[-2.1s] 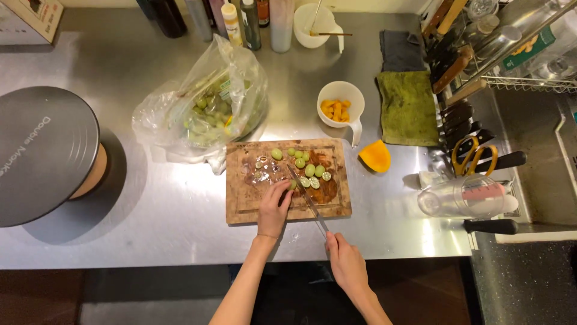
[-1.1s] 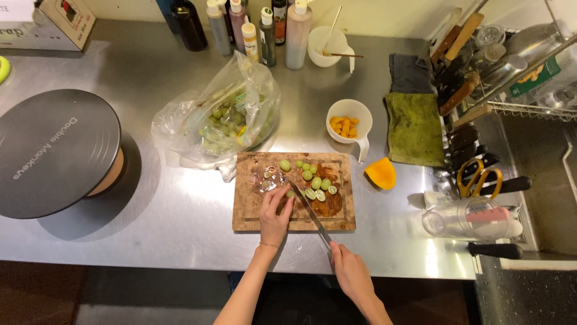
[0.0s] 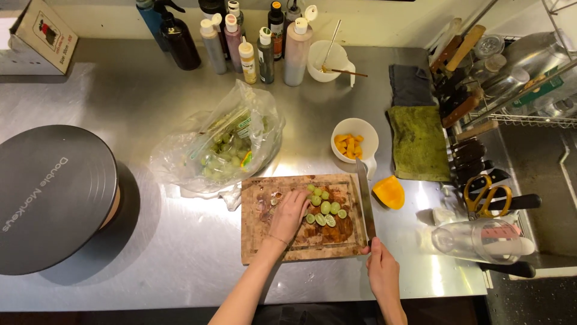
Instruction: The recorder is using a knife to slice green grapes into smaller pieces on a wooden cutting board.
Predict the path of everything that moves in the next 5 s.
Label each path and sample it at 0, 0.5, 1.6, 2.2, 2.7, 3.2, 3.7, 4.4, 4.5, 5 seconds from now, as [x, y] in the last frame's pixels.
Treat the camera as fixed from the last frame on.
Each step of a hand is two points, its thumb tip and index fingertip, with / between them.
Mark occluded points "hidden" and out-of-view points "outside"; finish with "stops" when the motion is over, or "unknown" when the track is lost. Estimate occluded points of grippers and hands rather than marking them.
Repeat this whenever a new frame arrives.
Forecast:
long kitchen knife: [368, 215] [373, 213] [351, 211] [351, 220] [341, 254] [334, 258] [335, 261] [324, 248] [331, 258] [334, 263]
green grape: hidden hidden hidden [226, 128] [317, 231] [317, 236] [316, 237] [313, 238] [313, 238] [303, 235]
left hand: [309, 201]/[308, 193] [239, 146]/[238, 135] [229, 133]/[226, 121] [220, 129]/[230, 129] [319, 240]/[312, 226] [316, 245]/[314, 234] [315, 244]/[314, 232] [313, 245]/[312, 233] [313, 244]/[312, 232] [305, 243]/[298, 234]
right hand: [377, 241]/[362, 257] [383, 240]/[367, 257] [363, 240]/[353, 255] [365, 252]/[354, 267] [363, 286]/[356, 302] [354, 290]/[354, 299] [354, 288]/[357, 299] [346, 277]/[351, 287] [351, 287]/[353, 297] [356, 293]/[359, 302]

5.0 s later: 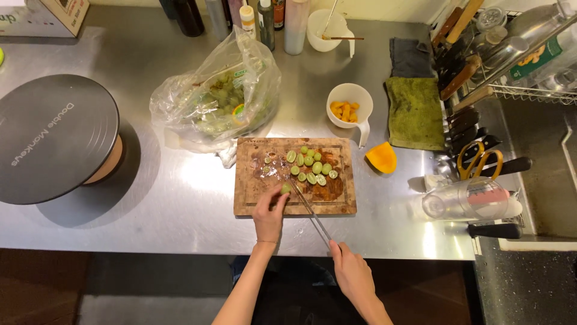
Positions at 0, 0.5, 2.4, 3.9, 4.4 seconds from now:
long kitchen knife: [316, 218] [312, 226] [318, 155] [321, 152] [323, 155]
left hand: [288, 196]/[281, 187] [289, 196]/[286, 189] [264, 183]/[256, 203] [212, 119]/[214, 121] [216, 105]/[211, 98]
right hand: [333, 245]/[337, 257] [330, 252]/[335, 263] [331, 182]/[328, 196] [331, 180]/[326, 195] [335, 184]/[329, 199]

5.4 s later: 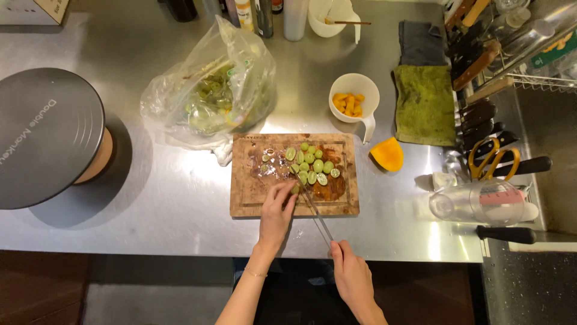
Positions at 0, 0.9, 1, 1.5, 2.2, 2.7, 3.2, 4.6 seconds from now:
long kitchen knife: [319, 218] [320, 222] [319, 220] [318, 226] [347, 171] [337, 153] [323, 158] [322, 223]
left hand: [296, 197]/[295, 181] [293, 196]/[290, 188] [293, 196]/[291, 187] [293, 194]/[298, 177] [287, 149]/[286, 142] [220, 121]/[220, 123] [235, 112]/[231, 108] [290, 195]/[288, 187]
right hand: [335, 244]/[334, 259] [335, 248]/[343, 260] [334, 245]/[343, 259] [334, 250]/[342, 259] [370, 197]/[358, 216] [351, 183]/[340, 198] [338, 187]/[329, 201] [341, 249]/[350, 253]

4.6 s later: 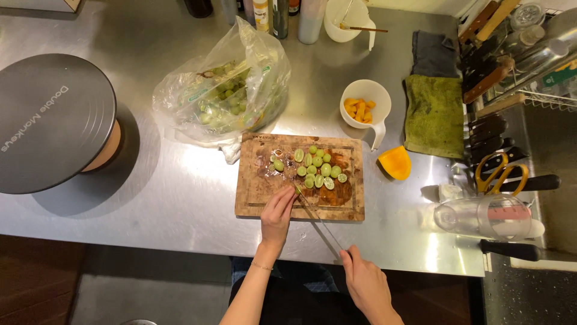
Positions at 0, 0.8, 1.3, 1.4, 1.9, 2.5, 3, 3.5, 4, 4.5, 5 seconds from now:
long kitchen knife: [325, 227] [327, 224] [376, 184] [366, 183] [357, 178] [370, 195] [358, 177] [335, 164] [349, 176] [358, 193] [349, 190]
clear plastic bag of grapes: [226, 92] [226, 92] [226, 92] [226, 92] [226, 92] [226, 92] [233, 96] [230, 104] [237, 104] [233, 101] [232, 100]
green grape: [298, 189] [299, 187] [338, 160] [336, 157] [337, 163] [337, 163] [337, 163] hidden hidden hidden hidden
left hand: [295, 198]/[294, 189] [295, 196]/[301, 189] [341, 163]/[339, 154] [341, 159]/[339, 146] [284, 167]/[275, 157] [322, 171]/[327, 152] [233, 117]/[231, 120] [231, 131]/[234, 128] [239, 119]/[237, 121] [233, 113]/[231, 115] [232, 121]/[226, 116]
right hand: [343, 254]/[351, 260] [348, 252]/[357, 259] [388, 216]/[372, 230] [378, 212]/[362, 227] [368, 205]/[354, 218] [381, 228]/[367, 239] [369, 208]/[356, 221] [346, 192]/[336, 207] [359, 208]/[348, 219] [370, 226]/[356, 237] [361, 225]/[349, 237]

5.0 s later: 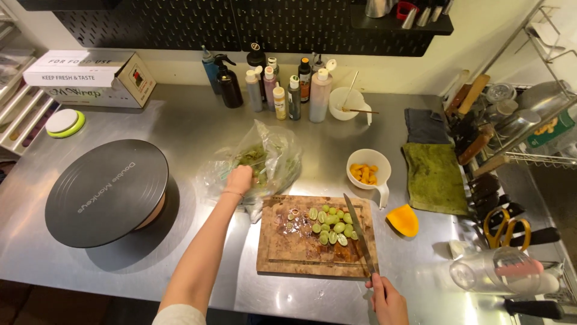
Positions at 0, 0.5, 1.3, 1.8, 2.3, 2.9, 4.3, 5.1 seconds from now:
long kitchen knife: [362, 242] [352, 232] [328, 249] [322, 252] [320, 251] [336, 239] [333, 238] [326, 257]
green grape: hidden hidden hidden hidden hidden hidden [244, 144] [312, 233]
left hand: [255, 181]/[249, 177] [257, 166]/[254, 158] [310, 238]/[307, 229] [306, 238]/[306, 229] [308, 237]/[308, 224] [302, 200]/[300, 184] [245, 145]/[241, 145] [311, 240]/[311, 232]
right hand: [377, 278]/[366, 291] [368, 267]/[359, 281] [345, 284]/[347, 295] [338, 284]/[346, 297] [332, 277]/[342, 290] [354, 272]/[347, 289] [347, 270]/[334, 287] [343, 285]/[349, 299]

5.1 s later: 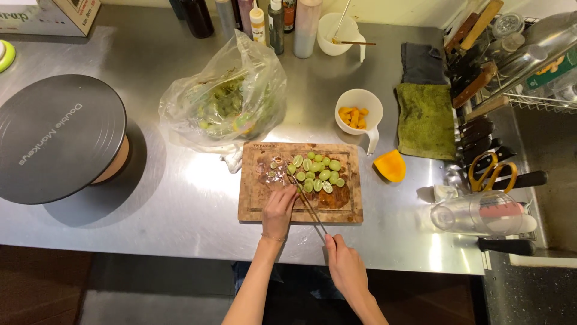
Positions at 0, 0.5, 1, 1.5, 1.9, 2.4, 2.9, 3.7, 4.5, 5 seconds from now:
long kitchen knife: [312, 211] [308, 203] [317, 195] [328, 185] [321, 183] [318, 187] [306, 203] [311, 212] [309, 215] [344, 204]
green grape: hidden hidden hidden hidden hidden hidden [270, 173] [297, 186] [296, 186] [295, 192]
left hand: [296, 195]/[296, 187] [296, 195]/[295, 187] [297, 191]/[294, 180] [216, 101]/[222, 93] [229, 97]/[227, 99] [219, 93]/[213, 87] [272, 182]/[267, 172] [294, 196]/[292, 186] [289, 196]/[300, 185] [296, 184]/[292, 174]
right hand: [328, 238]/[334, 250] [325, 229]/[333, 236] [336, 222]/[330, 239] [346, 210]/[337, 228] [336, 211]/[327, 227] [335, 220]/[327, 233] [325, 232]/[322, 245] [330, 243]/[329, 256] [324, 237]/[331, 249] [356, 233]/[364, 238]

